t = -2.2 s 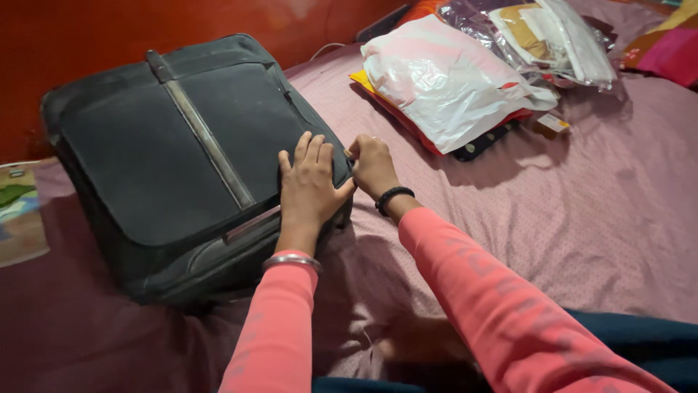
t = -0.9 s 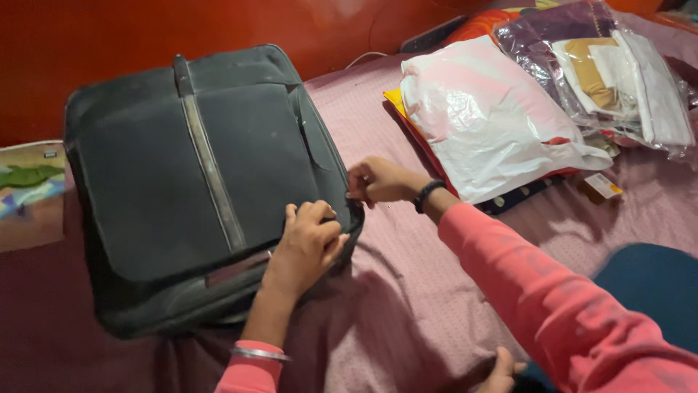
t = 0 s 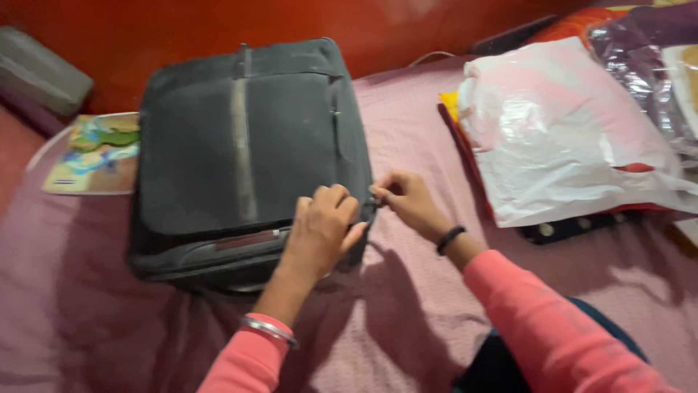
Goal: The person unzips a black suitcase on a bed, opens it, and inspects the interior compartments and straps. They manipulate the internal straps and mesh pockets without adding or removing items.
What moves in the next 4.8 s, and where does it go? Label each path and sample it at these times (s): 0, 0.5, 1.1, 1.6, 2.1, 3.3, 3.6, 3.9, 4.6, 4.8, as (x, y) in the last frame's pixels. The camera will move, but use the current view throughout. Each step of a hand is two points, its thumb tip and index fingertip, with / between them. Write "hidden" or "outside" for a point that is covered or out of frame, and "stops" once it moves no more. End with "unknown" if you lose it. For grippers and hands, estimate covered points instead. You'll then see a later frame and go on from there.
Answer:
black suitcase: (249, 164) (251, 168) (245, 168) (243, 172) (246, 169) (241, 173) (240, 170) (241, 169) (232, 175) (232, 171)
left hand: (362, 226)/(353, 212) (370, 221)/(357, 223) (370, 181)/(354, 153) (363, 183)/(353, 151) (365, 178)/(354, 146) (368, 159)/(356, 157) (365, 152)/(359, 149) (363, 146)/(360, 147) (355, 131)/(352, 129) (355, 131)/(352, 128)
right hand: (374, 189)/(378, 194) (370, 171)/(374, 178) (366, 173)/(370, 180) (362, 158)/(367, 165) (364, 147)/(368, 153) (369, 152)/(369, 145) (359, 162)/(368, 166) (356, 166)/(358, 172) (352, 169)/(355, 160) (354, 168)/(356, 160)

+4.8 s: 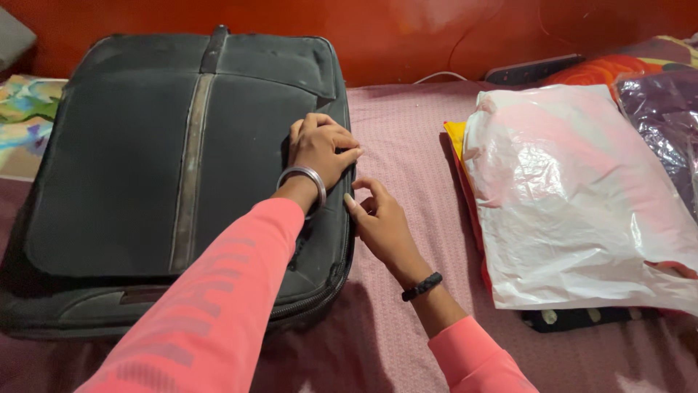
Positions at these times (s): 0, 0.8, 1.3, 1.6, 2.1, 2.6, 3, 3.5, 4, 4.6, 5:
black suitcase: (190, 180) (195, 179) (190, 183) (191, 175) (193, 168) (193, 167) (210, 143) (226, 148) (232, 158) (238, 134) (217, 128)
left hand: (358, 153)/(355, 148) (362, 152)/(357, 150) (355, 126)/(352, 124) (359, 122)/(356, 120) (355, 106)/(354, 107) (348, 87)/(349, 87) (355, 93)/(356, 94) (362, 91)/(361, 88) (365, 93)/(361, 88) (368, 100)/(367, 97) (361, 93)/(360, 93)
right hand: (347, 201)/(353, 190) (339, 200)/(353, 188) (339, 202)/(355, 211) (342, 198)/(355, 208) (338, 184)/(351, 193) (344, 126)/(357, 139) (351, 113)/(357, 124) (358, 130)/(364, 123) (360, 127)/(370, 119) (367, 165)/(361, 144) (357, 140)/(364, 136)

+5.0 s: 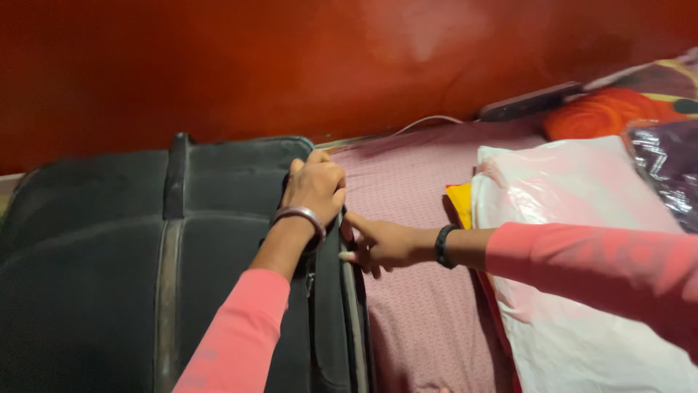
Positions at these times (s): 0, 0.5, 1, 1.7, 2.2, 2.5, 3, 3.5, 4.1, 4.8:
black suitcase: (174, 278) (177, 325) (185, 320) (171, 298) (176, 294) (184, 276) (210, 246) (230, 230) (226, 236) (201, 256)
left hand: (341, 191)/(340, 189) (337, 197)/(334, 199) (323, 194)/(322, 196) (320, 166)/(311, 159) (315, 180)/(308, 174) (317, 182)/(309, 182) (317, 173)/(312, 173) (316, 175)/(307, 177) (313, 173)/(300, 173) (299, 173)/(293, 171)
right hand: (344, 254)/(351, 241) (340, 234)/(340, 233) (341, 241)/(343, 232) (339, 221)/(336, 219) (323, 196)/(325, 215) (325, 193)/(327, 210) (325, 191)/(330, 208) (323, 190)/(330, 201) (324, 192)/(331, 208) (324, 200)/(325, 216)

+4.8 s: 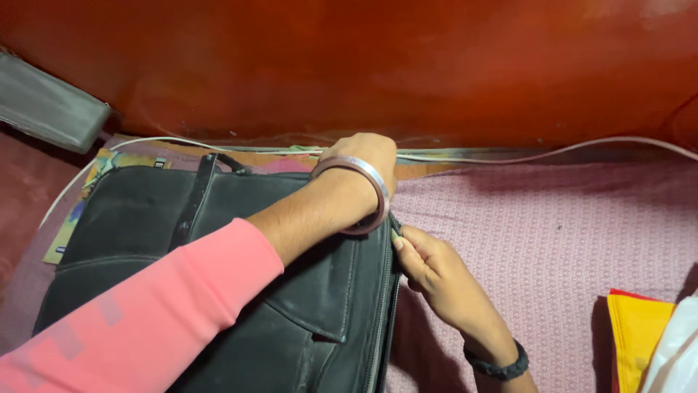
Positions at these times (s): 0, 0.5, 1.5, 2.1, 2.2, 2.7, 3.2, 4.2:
black suitcase: (213, 293) (212, 290) (240, 209) (244, 202) (245, 193) (254, 195) (242, 202) (234, 214)
left hand: (377, 179)/(373, 170) (338, 173)/(314, 169) (341, 159)/(334, 176) (343, 160)/(338, 165) (341, 156)/(343, 158) (341, 149)/(340, 149) (301, 150)/(284, 124) (198, 159)/(189, 147)
right hand: (397, 239)/(394, 261) (404, 233)/(404, 256) (383, 175)/(398, 183) (365, 161)/(378, 170) (355, 147)/(364, 150) (367, 161)/(389, 178) (365, 159)/(386, 178) (365, 136)/(361, 162)

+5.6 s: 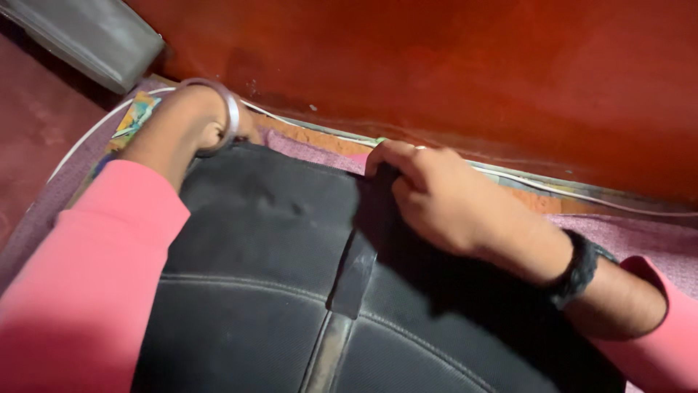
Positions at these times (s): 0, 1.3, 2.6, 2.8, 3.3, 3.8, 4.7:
black suitcase: (344, 300) (332, 391) outside outside outside outside outside
left hand: (253, 140)/(248, 130) (280, 226)/(230, 164) outside outside outside outside outside
right hand: (407, 189)/(379, 174) (368, 198)/(393, 148) outside outside outside outside outside

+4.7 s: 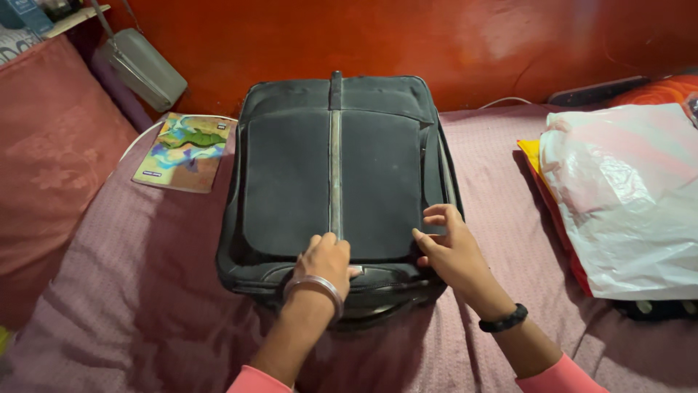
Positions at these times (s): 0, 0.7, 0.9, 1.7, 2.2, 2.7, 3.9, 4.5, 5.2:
black suitcase: (338, 196) (335, 194) (332, 192) (336, 188) (338, 194) (343, 185) (313, 209) (249, 205) (247, 204)
left hand: (358, 268)/(344, 257) (359, 267)/(358, 259) (357, 257)/(364, 245) (356, 227)/(363, 216) (346, 226)/(359, 213) (414, 270)/(415, 254) (195, 219)/(175, 169) (25, 279)/outside (195, 250)/(134, 229)
right hand: (419, 234)/(429, 215) (407, 214)/(430, 203) (418, 205)/(440, 200) (443, 200)/(454, 209) (455, 203)/(439, 203) (470, 194)/(444, 173) (166, 137)/(192, 73) (188, 251)/(183, 229) (244, 293)/(231, 254)

